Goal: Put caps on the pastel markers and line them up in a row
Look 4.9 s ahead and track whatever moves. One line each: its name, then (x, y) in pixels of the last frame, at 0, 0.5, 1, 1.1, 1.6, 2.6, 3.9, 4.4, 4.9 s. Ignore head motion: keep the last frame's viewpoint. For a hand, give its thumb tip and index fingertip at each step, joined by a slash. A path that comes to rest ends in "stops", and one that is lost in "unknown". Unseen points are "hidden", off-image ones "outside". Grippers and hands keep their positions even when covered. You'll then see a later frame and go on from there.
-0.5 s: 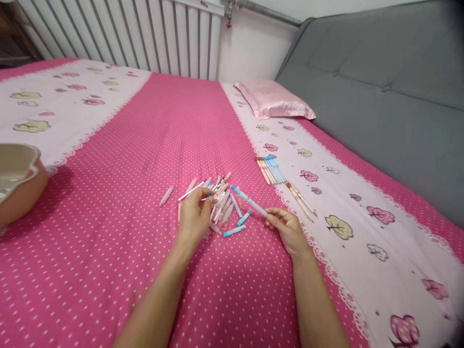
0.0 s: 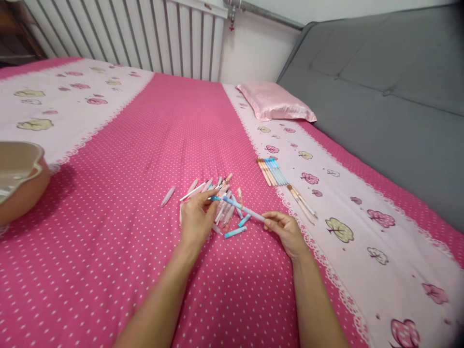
light blue marker: (245, 210) (243, 211) (245, 208) (245, 208) (250, 202) (260, 192) (260, 169) stops
small blue marker cap: (215, 198) (214, 199) (224, 195) (223, 194) (230, 187) (247, 173) (254, 157) stops
left hand: (217, 202)/(220, 191) (214, 203)/(219, 192) (224, 205)/(227, 185) (228, 204)/(227, 183) (233, 205)/(227, 179) (227, 201)/(223, 184) (220, 198)/(218, 191) (221, 197)/(219, 192) (216, 196)/(214, 191)
right hand: (265, 221)/(263, 216) (263, 222)/(262, 217) (264, 221)/(263, 215) (264, 221)/(262, 215) (267, 218)/(266, 212) (271, 212)/(272, 206) (267, 182)/(268, 179) (267, 181)/(267, 179) (270, 183)/(271, 182)

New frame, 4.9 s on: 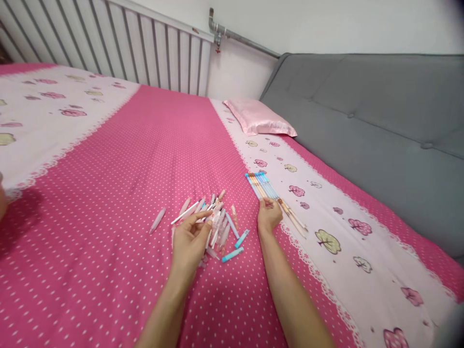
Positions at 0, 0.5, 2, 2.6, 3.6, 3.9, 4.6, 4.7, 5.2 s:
turquoise-ended marker barrel: (241, 239) (241, 239) (241, 239) (244, 242) (249, 224) (249, 225) (247, 230) stops
pale lavender marker barrel: (233, 225) (233, 225) (233, 225) (233, 225) (233, 225) (233, 225) (233, 228) (233, 228) (239, 215)
left hand: (215, 221)/(213, 214) (201, 228)/(191, 214) (190, 230)/(190, 228) (189, 227)/(190, 222) (211, 221)/(210, 216) (207, 227)/(208, 216) (211, 236)/(208, 241) stops
right hand: (264, 199)/(265, 198) (241, 210)/(239, 204) (241, 212)/(238, 209) (250, 244)/(245, 230) (253, 224)/(252, 220) (251, 228)/(253, 220) (234, 238)/(243, 234) (234, 239)/(242, 235) (245, 223)/(245, 227)

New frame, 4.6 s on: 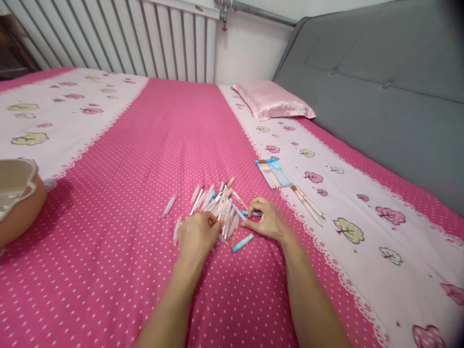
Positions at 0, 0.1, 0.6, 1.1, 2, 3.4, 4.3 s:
pale lavender marker barrel: (240, 214) (240, 213) (246, 201) (239, 211) (235, 204) (240, 210) (248, 210)
thin white ink refill: hidden hidden hidden (252, 221) (251, 214) (267, 199) (259, 201)
left hand: (218, 221)/(215, 226) (218, 223)/(215, 227) (214, 222)/(214, 228) (239, 226)/(239, 227) (239, 221)/(239, 222) (241, 224)/(245, 225) (243, 228)/(254, 224)
right hand: (241, 223)/(250, 219) (241, 224)/(249, 221) (252, 209)/(253, 212) (247, 211)/(247, 209) (255, 213)/(254, 209) (279, 196)/(279, 197) (261, 201)/(258, 193)

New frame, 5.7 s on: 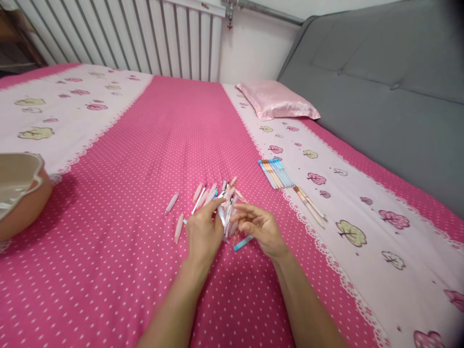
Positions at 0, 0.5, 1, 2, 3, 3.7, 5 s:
pale lavender marker barrel: (221, 212) (193, 198) (174, 196) (183, 196) (224, 207) (228, 210) (232, 210)
left hand: (216, 211)/(222, 199) (201, 198)/(187, 185) (182, 191)/(168, 184) (194, 196)/(173, 184) (221, 210)/(212, 195) (228, 213)/(218, 198) (227, 213)/(226, 203)
right hand: (239, 226)/(234, 207) (225, 231)/(222, 228) (206, 245)/(198, 236) (225, 228)/(218, 222) (246, 216)/(252, 209) (241, 219)/(247, 214) (242, 215)/(241, 211)

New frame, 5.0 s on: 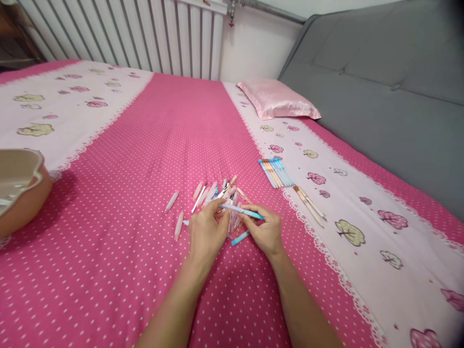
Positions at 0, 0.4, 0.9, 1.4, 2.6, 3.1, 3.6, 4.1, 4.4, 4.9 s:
turquoise-ended marker barrel: (253, 215) (253, 216) (251, 218) (250, 218) (250, 219) (249, 218) (250, 217) (250, 218) (247, 221) (245, 222)
right hand: (242, 213)/(241, 209) (244, 214)/(241, 214) (239, 217)/(241, 206) (241, 217)/(240, 214) (242, 215)/(238, 215) (238, 219)/(240, 209) (240, 215)/(240, 212) (240, 216)/(239, 211) (235, 220)/(237, 212) (236, 220)/(232, 218)

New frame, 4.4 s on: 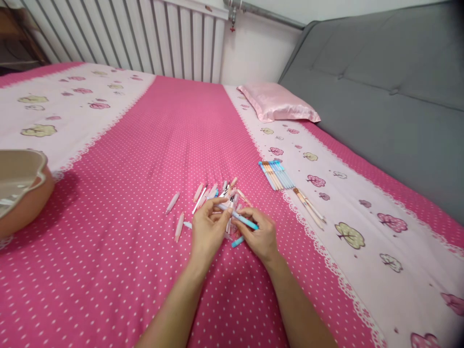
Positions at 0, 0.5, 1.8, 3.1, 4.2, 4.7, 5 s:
turquoise-ended marker barrel: (248, 222) (246, 223) (248, 209) (214, 189) (196, 177) (200, 178) (204, 177)
pale lavender marker barrel: (229, 211) (230, 211) (227, 205) (206, 205) (194, 198) (196, 197) (201, 198)
left hand: (234, 208)/(229, 201) (237, 210)/(230, 205) (229, 209)/(223, 200) (206, 204)/(209, 211) (197, 197)/(202, 201) (199, 197)/(205, 202) (204, 197)/(208, 202)
right hand: (236, 221)/(237, 214) (237, 221)/(232, 219) (260, 209)/(249, 206) (255, 211)/(250, 205) (214, 201)/(211, 196) (212, 200)/(212, 197) (211, 197)/(213, 195)

